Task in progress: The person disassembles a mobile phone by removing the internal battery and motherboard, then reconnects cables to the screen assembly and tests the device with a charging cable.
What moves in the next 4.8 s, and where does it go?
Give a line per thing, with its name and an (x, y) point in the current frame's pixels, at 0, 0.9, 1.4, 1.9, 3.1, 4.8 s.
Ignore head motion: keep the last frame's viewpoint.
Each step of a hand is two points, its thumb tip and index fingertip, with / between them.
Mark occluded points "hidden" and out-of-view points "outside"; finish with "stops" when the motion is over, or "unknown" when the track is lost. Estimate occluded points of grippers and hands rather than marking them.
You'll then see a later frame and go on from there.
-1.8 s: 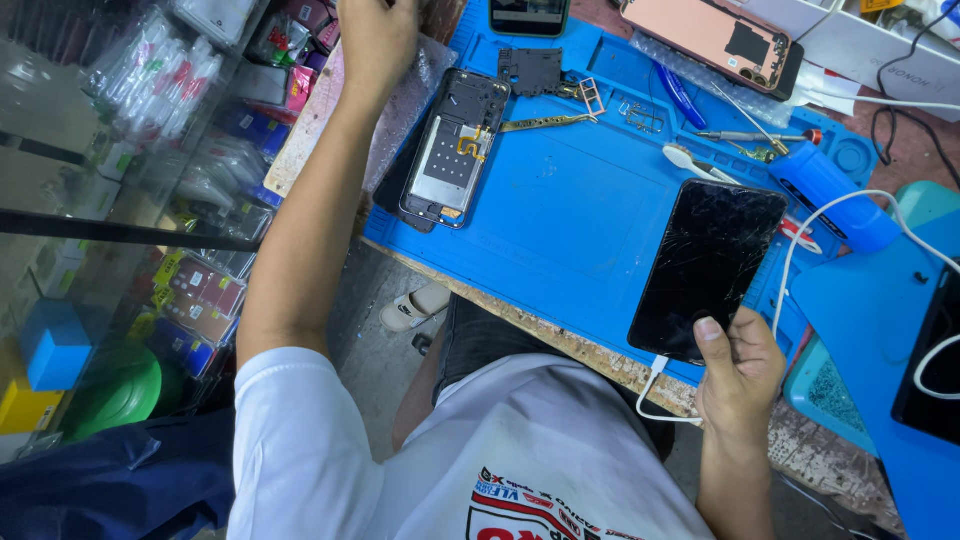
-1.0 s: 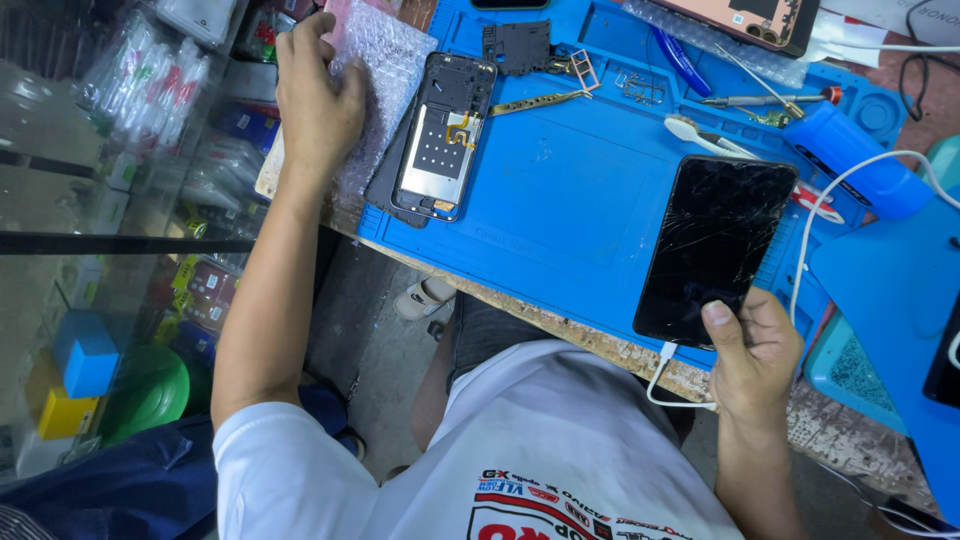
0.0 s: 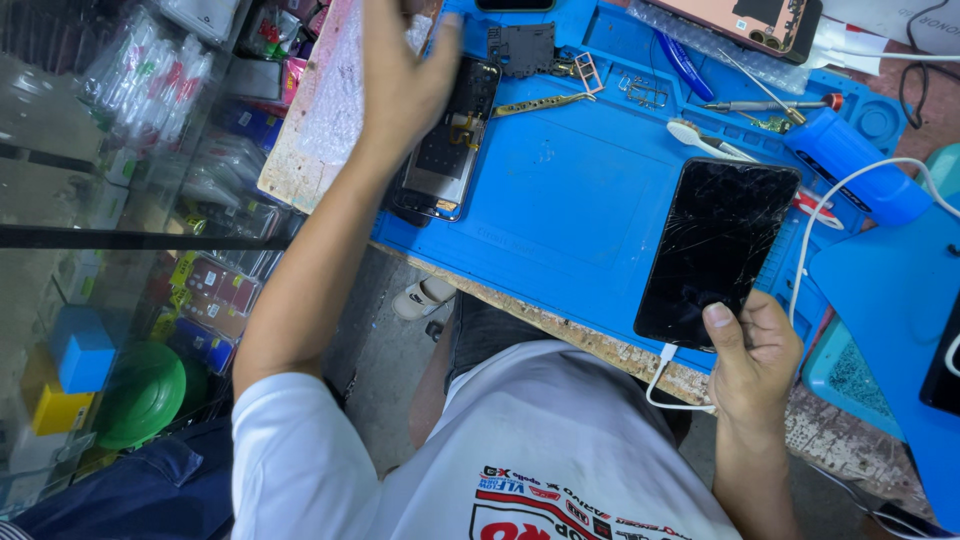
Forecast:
left hand: (448, 20)/outside (499, 2)/outside (498, 1)/(483, 5) (500, 3)/(482, 6) outside unknown

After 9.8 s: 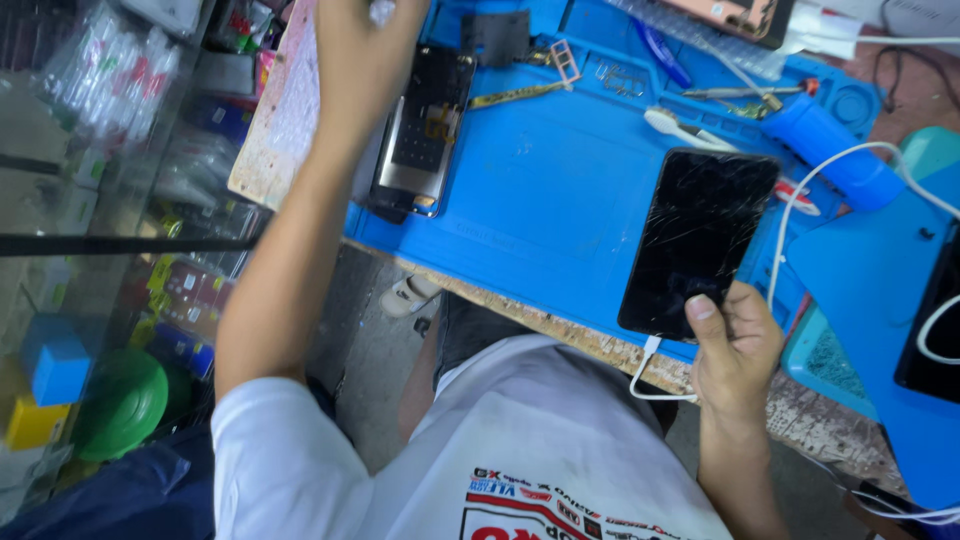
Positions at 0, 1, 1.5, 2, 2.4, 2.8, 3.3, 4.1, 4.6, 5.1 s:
phone with cracked screen and open back: (698, 245) (657, 228) (676, 243) (580, 232) (503, 228) (378, 252) (477, 199) (381, 245) (554, 218) (574, 241)
white charging cable: (795, 192) (806, 235) (797, 216) (800, 221) (783, 230) (801, 231) (807, 189) (748, 358) (748, 358) (756, 242)
pink phone back cover: (727, 13) (727, 13) (727, 13) (727, 13) (727, 13) (727, 13) (727, 13) (675, 37) (609, 237) (588, 278)
left hand: outside/(398, 5) (654, 315)/(667, 275) (674, 316)/(685, 277) (628, 275)/(584, 184) (533, 249)/(540, 190) (411, 269)/(413, 221) (489, 219)/(495, 194) (395, 275)/(395, 233) (533, 236)/(554, 174) (546, 267)/(566, 191)
right hand: (699, 302)/(700, 284) (686, 289)/(678, 277) (695, 300)/(692, 271) (618, 306)/(636, 264) (602, 304)/(616, 277) (638, 325)/(657, 291) (730, 282)/(762, 237) (733, 127)/(746, 118) (644, 284)/(647, 266) (657, 330)/(677, 305)

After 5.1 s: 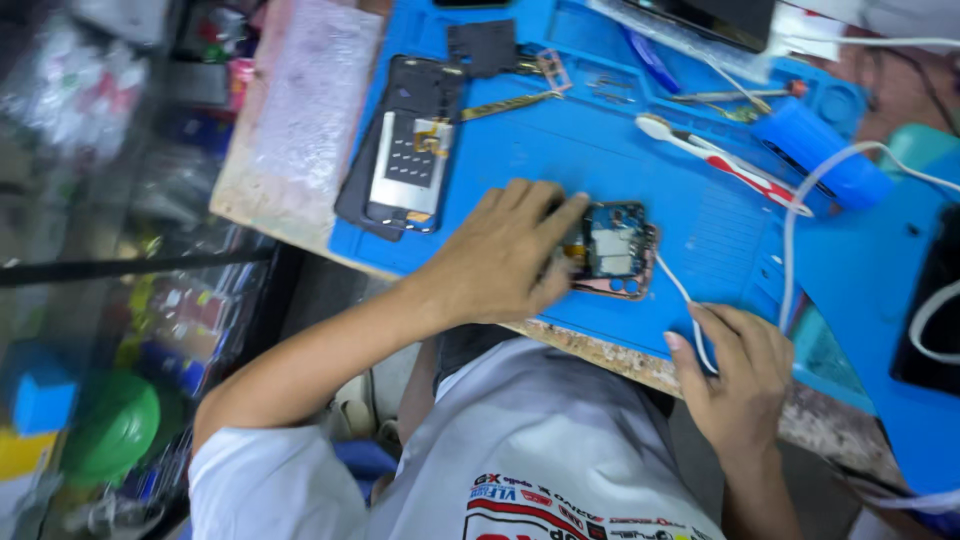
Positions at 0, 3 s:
phone with cracked screen and open back: (593, 247) (335, 52)
white charging cable: (789, 247) (869, 229)
left hand: (561, 275)/(584, 194) outside
right hand: (676, 337)/(700, 311) (673, 131)/(694, 124)

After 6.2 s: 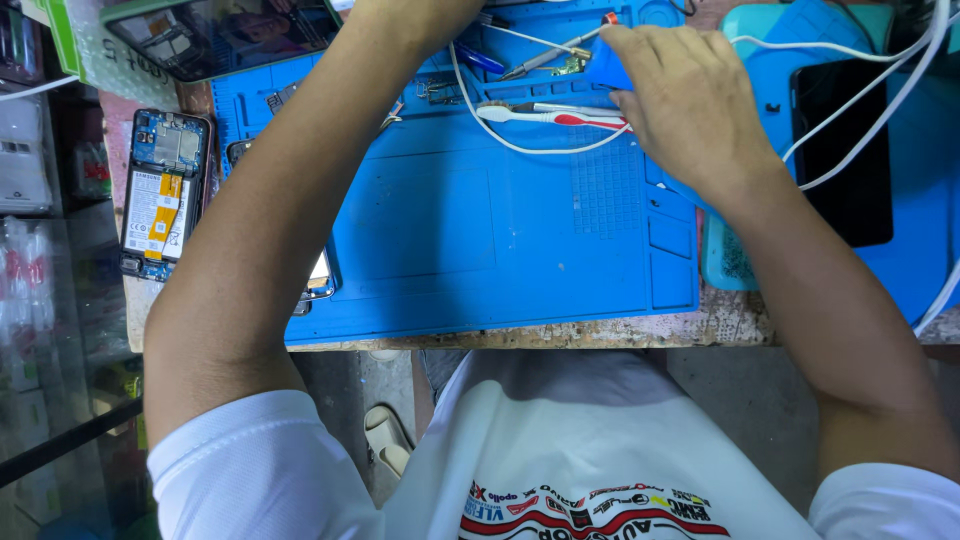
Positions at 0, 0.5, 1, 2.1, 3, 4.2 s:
blue plastic handheld device: (612, 63) (575, 5) hidden outside hidden hidden
phone with yellow-edged battery: hidden hidden (617, 16) (491, 283) (477, 288) (496, 291)
bubble wrap with black writing: hidden hidden (608, 59) (483, 221) (492, 231) (492, 231)
white charging cable: hidden hidden (798, 16) (821, 178) (782, 238) (725, 369)
right hand: (620, 101)/(616, 36) (592, 36)/outside (589, 225)/(589, 212) (530, 272)/(536, 222) (525, 277)/(527, 234) (565, 299)/(545, 269)

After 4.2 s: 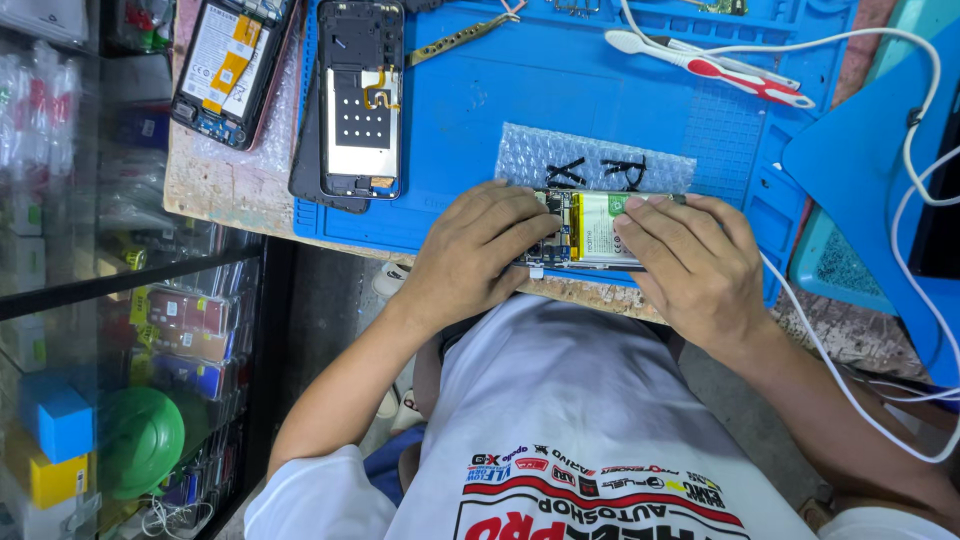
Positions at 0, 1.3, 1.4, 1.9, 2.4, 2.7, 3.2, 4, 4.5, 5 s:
phone with yellow-edged battery: (600, 229) (623, 204) (616, 211) (601, 221) (586, 216) (586, 214) (594, 219) (599, 220) (599, 221) (603, 211)
white charging cable: (833, 368) (812, 228) (819, 236) (879, 324) (853, 297) (858, 292) (792, 302) (792, 302) (792, 302) (798, 268)
left hand: (527, 272)/(554, 223) (560, 224)/(561, 192) (559, 234)/(558, 197) (536, 260)/(549, 212) (535, 261)/(549, 208) (538, 260)/(548, 204) (530, 268)/(557, 220) (530, 265)/(558, 216) (533, 269)/(557, 215) (537, 253)/(555, 206)

